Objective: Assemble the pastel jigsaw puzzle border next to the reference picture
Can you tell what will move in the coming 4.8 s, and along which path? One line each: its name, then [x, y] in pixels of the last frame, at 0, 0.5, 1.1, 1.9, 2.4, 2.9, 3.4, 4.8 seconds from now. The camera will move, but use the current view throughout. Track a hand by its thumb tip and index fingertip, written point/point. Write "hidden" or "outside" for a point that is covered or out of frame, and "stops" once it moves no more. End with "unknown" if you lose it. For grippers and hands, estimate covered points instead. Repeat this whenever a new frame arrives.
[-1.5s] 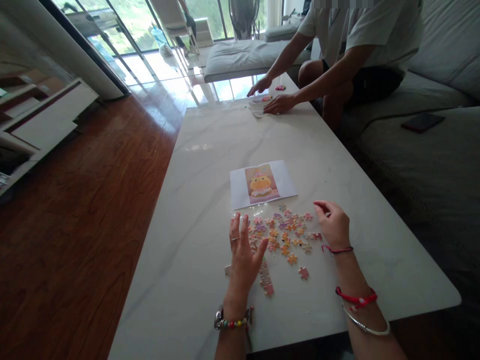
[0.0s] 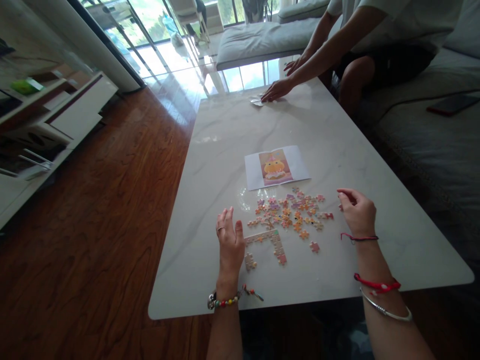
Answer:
left hand: [239, 222]/[233, 208] [253, 220]/[247, 206] [250, 221]/[245, 207] stops
right hand: [342, 194]/[337, 191] [341, 194]/[337, 191] [340, 194]/[335, 191] [338, 194]/[334, 191] [339, 194]/[335, 191] [339, 194]/[334, 191] [326, 197]/[321, 195] [286, 237]/[285, 240]

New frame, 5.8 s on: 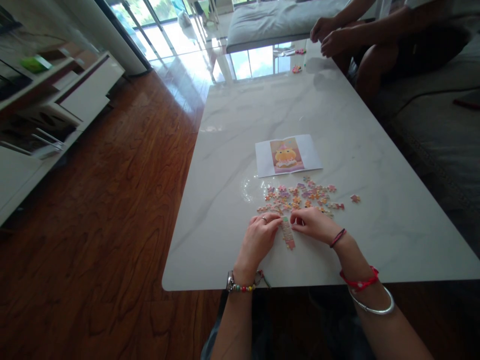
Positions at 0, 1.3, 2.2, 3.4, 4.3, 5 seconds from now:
left hand: [278, 227]/[286, 222] [277, 225]/[285, 222] [268, 210]/[268, 196] [270, 201]/[268, 185] [268, 199]/[265, 184] [267, 200]/[263, 185]
right hand: [293, 226]/[292, 228] [298, 223]/[297, 225] [370, 179]/[365, 177] [344, 174]/[339, 176] [324, 184]/[318, 182] [331, 185]/[327, 184]

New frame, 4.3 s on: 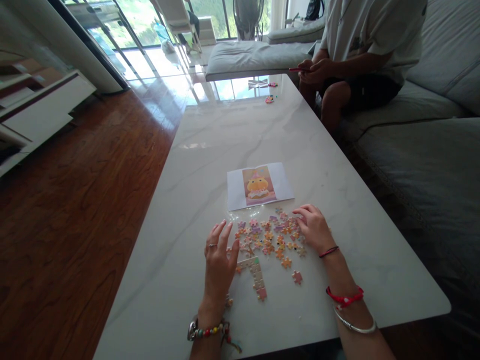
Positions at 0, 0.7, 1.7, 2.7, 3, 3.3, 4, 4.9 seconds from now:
left hand: [237, 242]/[233, 225] [236, 243]/[231, 227] [219, 246]/[220, 233] [219, 255]/[222, 241] [217, 262]/[221, 247] [213, 260]/[216, 245] [217, 248]/[220, 234] [221, 245]/[224, 232]
right hand: [297, 218]/[291, 215] [304, 218]/[301, 217] [345, 211]/[342, 206] [324, 227]/[323, 223] [304, 232]/[302, 227] [298, 229]/[294, 225] [295, 216]/[291, 211] [301, 217]/[298, 216]

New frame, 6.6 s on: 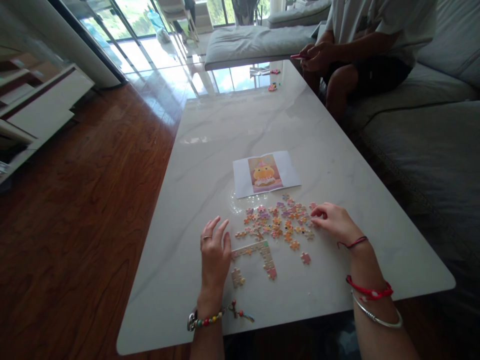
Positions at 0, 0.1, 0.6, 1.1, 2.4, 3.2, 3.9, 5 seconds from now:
small pastel jigsaw piece: hidden hidden hidden hidden [275, 234] [266, 285] hidden [236, 270]
left hand: [227, 234]/[229, 221] [227, 234]/[229, 222] [221, 241]/[223, 227] [221, 240]/[223, 227] [215, 249]/[217, 235] [218, 249]/[223, 236] [218, 247]/[221, 234] [227, 251]/[232, 246]
right hand: [313, 219]/[312, 219] [311, 217]/[310, 217] [300, 219]/[296, 217] [305, 215]/[301, 213] [277, 243]/[279, 247] [273, 307]/[278, 305] [270, 307]/[267, 295] [240, 283]/[242, 278]

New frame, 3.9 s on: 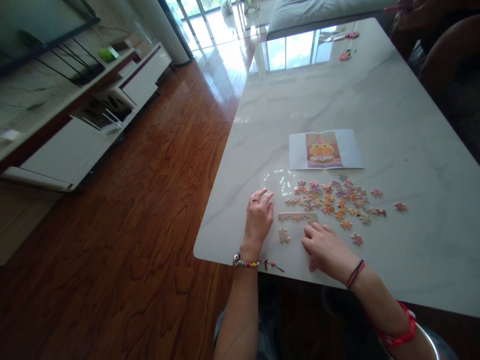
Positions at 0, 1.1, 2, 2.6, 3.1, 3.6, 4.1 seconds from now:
left hand: [271, 203]/[275, 194] [278, 209]/[282, 207] [276, 206]/[278, 205] [281, 221]/[282, 216] [298, 202]/[300, 195] [302, 199]/[303, 191] [299, 199]/[300, 189]
right hand: [310, 265]/[309, 255] [285, 238]/[288, 235] [290, 228]/[294, 222] [362, 195]/[362, 198] [382, 194]/[379, 195] [386, 196]/[385, 193] [381, 197]/[376, 195]

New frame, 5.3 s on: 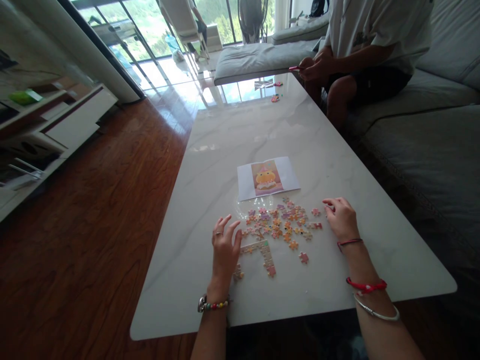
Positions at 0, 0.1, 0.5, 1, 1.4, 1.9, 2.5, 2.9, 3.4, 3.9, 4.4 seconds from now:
left hand: [240, 231]/[240, 224] [240, 231]/[240, 224] [239, 232]/[239, 224] [238, 232]/[239, 224] [239, 232]/[240, 224] [239, 233]/[239, 225] [236, 238]/[238, 230] [228, 241]/[230, 232] [216, 258]/[218, 246] [216, 257]/[222, 245] [229, 248]/[231, 233]
right hand: [327, 207]/[322, 202] [327, 207]/[322, 202] [325, 207]/[320, 204] [326, 207]/[320, 204] [329, 209]/[325, 205] [341, 211]/[337, 208] [328, 216]/[325, 215] [319, 218]/[315, 216] [314, 225]/[313, 223] [268, 266]/[262, 260] [254, 267]/[249, 254]

